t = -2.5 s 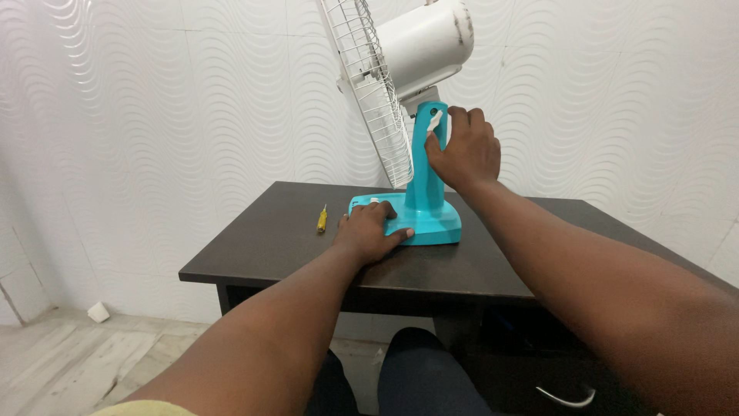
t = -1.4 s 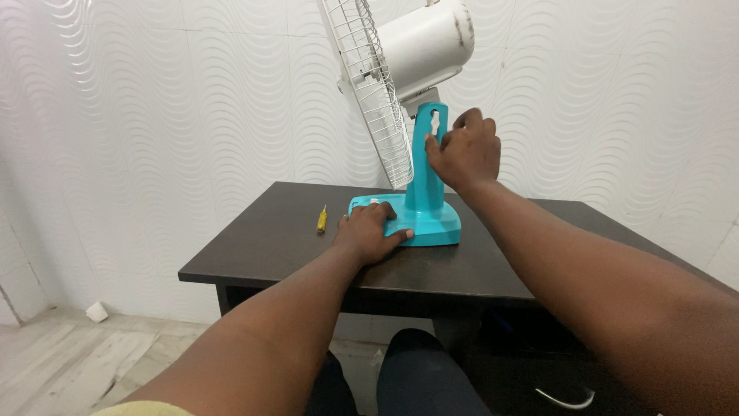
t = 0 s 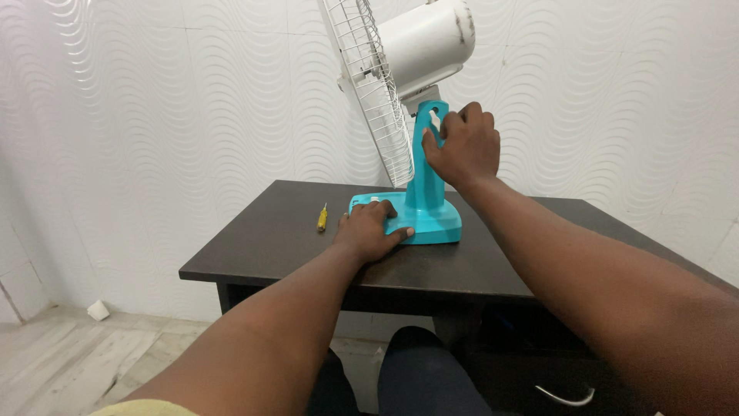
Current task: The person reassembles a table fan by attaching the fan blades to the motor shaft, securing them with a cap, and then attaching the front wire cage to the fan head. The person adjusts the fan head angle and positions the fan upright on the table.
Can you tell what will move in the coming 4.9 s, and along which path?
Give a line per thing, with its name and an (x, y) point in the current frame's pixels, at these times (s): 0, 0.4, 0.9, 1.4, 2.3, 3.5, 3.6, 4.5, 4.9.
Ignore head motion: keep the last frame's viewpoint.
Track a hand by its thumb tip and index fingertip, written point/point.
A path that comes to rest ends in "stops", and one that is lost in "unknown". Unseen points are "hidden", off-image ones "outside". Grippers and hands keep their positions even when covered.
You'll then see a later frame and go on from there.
right hand: (429, 137)/(445, 133) (443, 143)/(435, 106) (433, 142)/(430, 131) (432, 136)/(437, 114) (428, 136)/(447, 144) (434, 136)/(445, 122) (436, 137)/(452, 154) (428, 143)/(426, 122) (426, 126)/(440, 120)

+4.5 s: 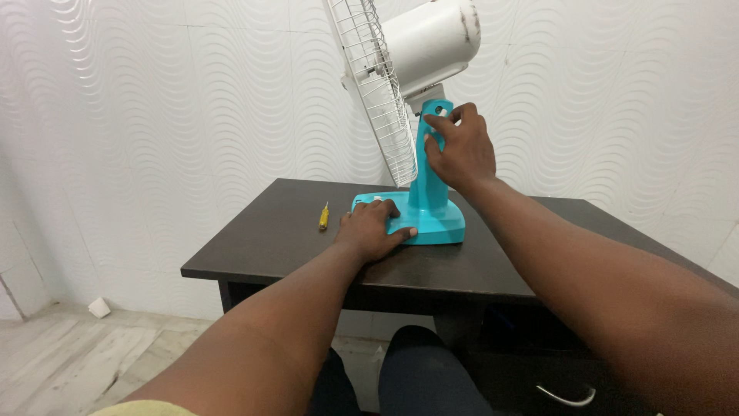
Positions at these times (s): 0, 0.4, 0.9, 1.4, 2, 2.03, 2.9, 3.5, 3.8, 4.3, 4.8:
left hand: (415, 234)/(394, 216) (414, 234)/(392, 217) (414, 235)/(394, 218) (408, 241)/(393, 216) (395, 220)/(385, 204) (394, 219)/(384, 204) (395, 219)/(385, 206) (399, 218)/(387, 211) (403, 226)/(394, 217) (401, 233)/(381, 203) (401, 232)/(387, 212)
right hand: (429, 142)/(428, 120) (428, 125)/(442, 119) (447, 139)/(453, 142) (412, 228)/(432, 219) (429, 221)/(439, 208) (429, 221)/(440, 209) (405, 234)/(433, 208) (408, 241)/(428, 208) (420, 235)/(429, 209) (413, 235)/(422, 212) (413, 233)/(420, 210)

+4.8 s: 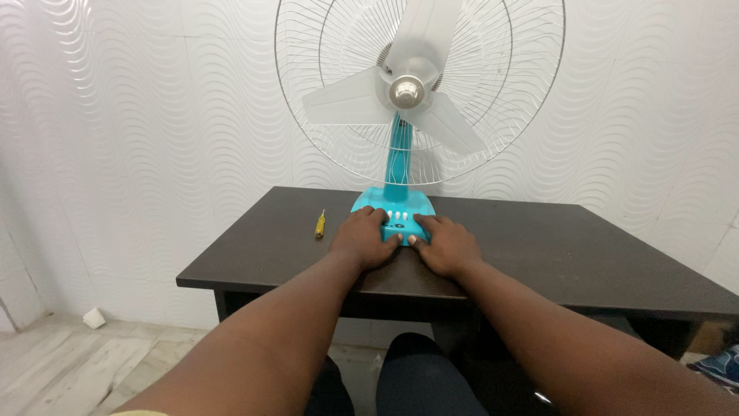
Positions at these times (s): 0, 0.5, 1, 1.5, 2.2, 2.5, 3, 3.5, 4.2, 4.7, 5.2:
left hand: (398, 237)/(384, 218) (397, 238)/(385, 218) (395, 238)/(386, 218) (393, 236)/(389, 217) (378, 200)/(373, 195) (321, 202)/(347, 197) (314, 208)/(348, 198) (315, 206)/(352, 196) (318, 206)/(354, 198) (330, 201)/(363, 197) (392, 232)/(389, 229)
right hand: (410, 239)/(417, 216) (415, 238)/(416, 216) (417, 238)/(420, 217) (419, 237)/(422, 216) (409, 220)/(418, 212) (473, 201)/(437, 204) (486, 212)/(440, 213) (486, 211)/(440, 212) (485, 213)/(438, 213) (481, 210)/(439, 214) (462, 238)/(444, 240)

